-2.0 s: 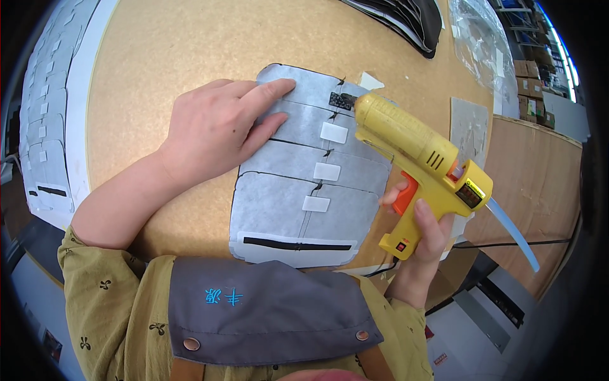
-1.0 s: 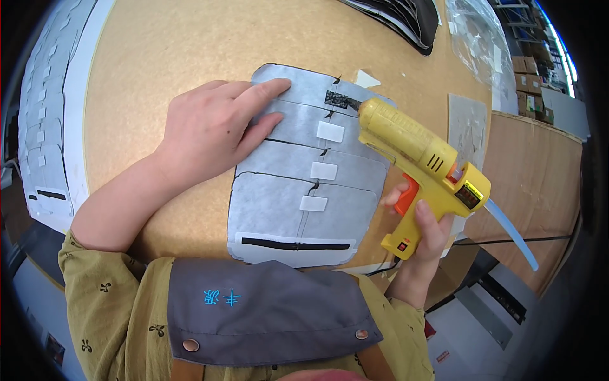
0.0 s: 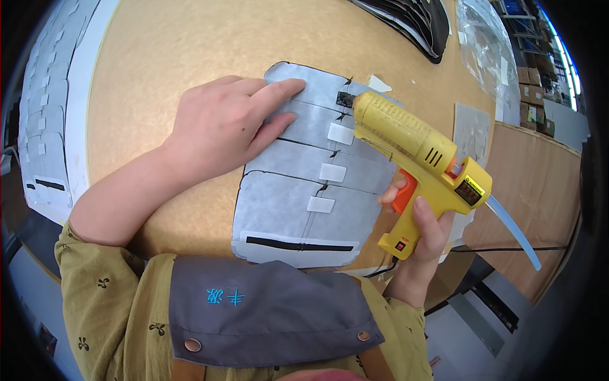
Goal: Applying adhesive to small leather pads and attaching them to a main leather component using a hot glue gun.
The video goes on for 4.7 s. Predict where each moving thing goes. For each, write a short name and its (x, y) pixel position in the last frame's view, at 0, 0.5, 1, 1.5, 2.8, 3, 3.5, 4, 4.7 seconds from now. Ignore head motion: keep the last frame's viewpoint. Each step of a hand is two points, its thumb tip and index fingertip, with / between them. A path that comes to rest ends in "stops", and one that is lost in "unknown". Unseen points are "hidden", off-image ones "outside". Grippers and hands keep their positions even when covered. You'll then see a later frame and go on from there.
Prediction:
yellow hot glue gun: (424, 170) (429, 172) (441, 181) (452, 197) (456, 211) stops
small white rectangular pad: hidden hidden hidden hidden hidden (342, 165) (340, 97) (343, 100) (344, 101)
left hand: (281, 115)/(299, 86) (282, 114)/(299, 85) (274, 114)/(288, 79) (242, 163)/(276, 138) (336, 158)/(355, 141) (343, 164)/(340, 158) (312, 92)/(313, 85) (306, 107)/(333, 100) (306, 111)/(336, 104)
right hand: (417, 201)/(411, 166) (418, 205)/(411, 171) (445, 205)/(427, 184) (458, 214)/(445, 202) (327, 186)/(340, 182) (348, 165)/(355, 167) (347, 100)/(354, 112) (350, 104)/(357, 113) (335, 141)/(350, 108)

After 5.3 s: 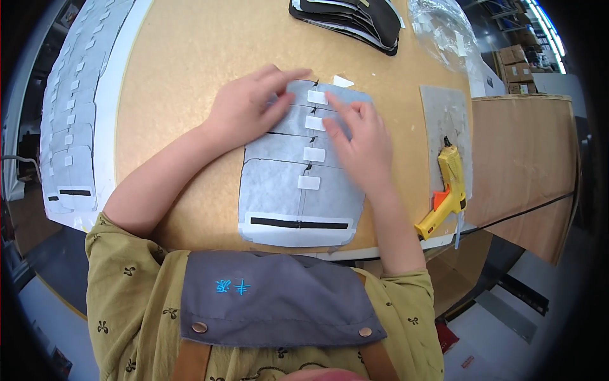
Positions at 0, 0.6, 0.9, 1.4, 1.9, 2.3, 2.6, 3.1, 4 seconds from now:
bunch of overlapping gray panels with white pads: (304, 165) (304, 165) (304, 165) (304, 165) (300, 160) (300, 152) (220, 91) outside outside
small white rectangular pad: (318, 97) (318, 97) (318, 97) (318, 97) (315, 100) (318, 98) (245, 30) outside hidden
left hand: (286, 97)/(309, 80) (237, 65)/(244, 47) (237, 58)/(247, 48) (260, 73)/(255, 55) (280, 101)/(265, 100) (266, 143)/(262, 131) (184, 67)/(188, 58) outside unknown
right hand: (325, 123)/(335, 93) (268, 61)/(274, 23) (265, 84)/(272, 42) (261, 160)/(262, 126) (279, 193)/(278, 173) (291, 198)/(288, 188) (330, 173)/(328, 165) (363, 159)/(359, 154) (335, 149)/(332, 144)

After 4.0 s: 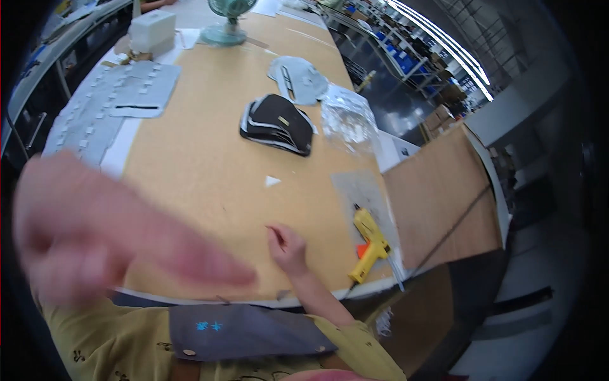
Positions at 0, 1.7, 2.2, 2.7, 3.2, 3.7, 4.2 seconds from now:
gray-backed black leather panel: (281, 117) (281, 117) (281, 117) (281, 117) (281, 117) (275, 108) (259, 175)
right hand: (271, 227)/(269, 224) (259, 221)/(259, 218) (257, 224)/(256, 220) (254, 223)/(251, 218) (284, 162)/(287, 158) (279, 120)/(284, 115) (282, 148)/(284, 147)

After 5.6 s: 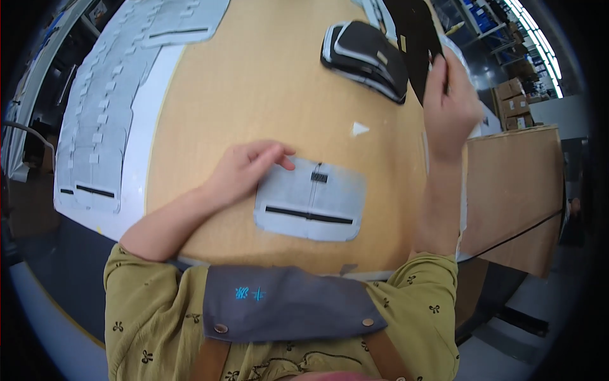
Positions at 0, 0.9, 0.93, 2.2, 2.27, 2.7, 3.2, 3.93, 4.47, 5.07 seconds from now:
gray-backed black leather panel: (310, 198) (317, 181) stops
gray-backed black leather panel: (415, 43) (310, 227) stops
gray-backed black leather panel: (371, 50) (371, 50) (371, 50) (380, 45) (376, 42) (370, 38) (458, 52) (293, 268) (309, 245) (310, 240)
left hand: (281, 151)/(290, 154) (273, 191)/(275, 177) (272, 189)/(273, 173) (262, 183)/(264, 171) (262, 181)/(262, 170) (269, 177)/(271, 166) (267, 174)/(270, 166) (266, 249)/(265, 239) (275, 215)/(274, 189) (284, 181)/(275, 149)
right hand: (435, 63)/(436, 52) (351, 200)/(357, 199) (351, 198)/(358, 197) (387, 50)/(388, 50) (391, 49)/(391, 50) (371, 52)/(380, 45) (478, 62)/(477, 58) (326, 253)/(330, 249) (345, 217)/(352, 215) (357, 192)/(374, 171)

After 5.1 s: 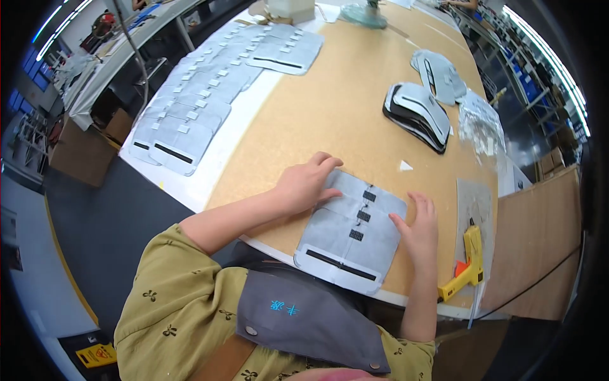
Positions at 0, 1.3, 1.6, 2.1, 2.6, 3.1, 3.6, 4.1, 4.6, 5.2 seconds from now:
yellow hot glue gun: (472, 262) (472, 262) (472, 262) (472, 262) (472, 262) (473, 253) (475, 254) (545, 295) (574, 227) (442, 261)
gray-backed black leather panel: (365, 193) (378, 172) stops
gray-backed black leather panel: (359, 213) (372, 190) stops
gray-backed black leather panel: (346, 246) (357, 227) stops
left hand: (337, 190)/(336, 163) (339, 190)/(345, 157) (336, 187)/(348, 156) (340, 207)/(349, 179) (348, 209)/(343, 168) (350, 182)/(348, 160) (345, 176)/(345, 164) (343, 176)/(346, 163) (335, 294)/(337, 296) (272, 241)/(272, 239)
right hand: (393, 216)/(410, 199) (397, 213)/(415, 193) (393, 215)/(423, 187) (368, 229)/(393, 198) (379, 225)/(404, 195) (465, 265)/(482, 272) (468, 265)/(469, 262) (525, 307)/(530, 283) (563, 241)/(566, 200) (431, 295)/(436, 259)

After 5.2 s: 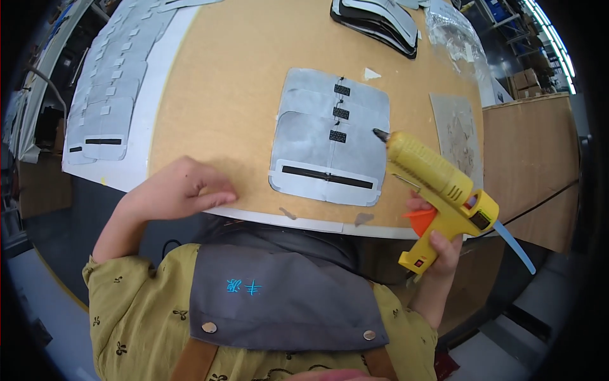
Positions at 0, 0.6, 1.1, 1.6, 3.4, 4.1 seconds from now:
yellow hot glue gun: (444, 195) (403, 188) (401, 187) (402, 189) (406, 194) (407, 196)
left hand: (231, 207)/(230, 204) (287, 153)/(295, 128) (287, 156)/(294, 130) unknown
right hand: (435, 236)/(432, 189) (400, 222)/(398, 192) (400, 218)/(398, 189) (400, 222)/(398, 190) (404, 220)/(401, 195) (404, 223)/(402, 196)

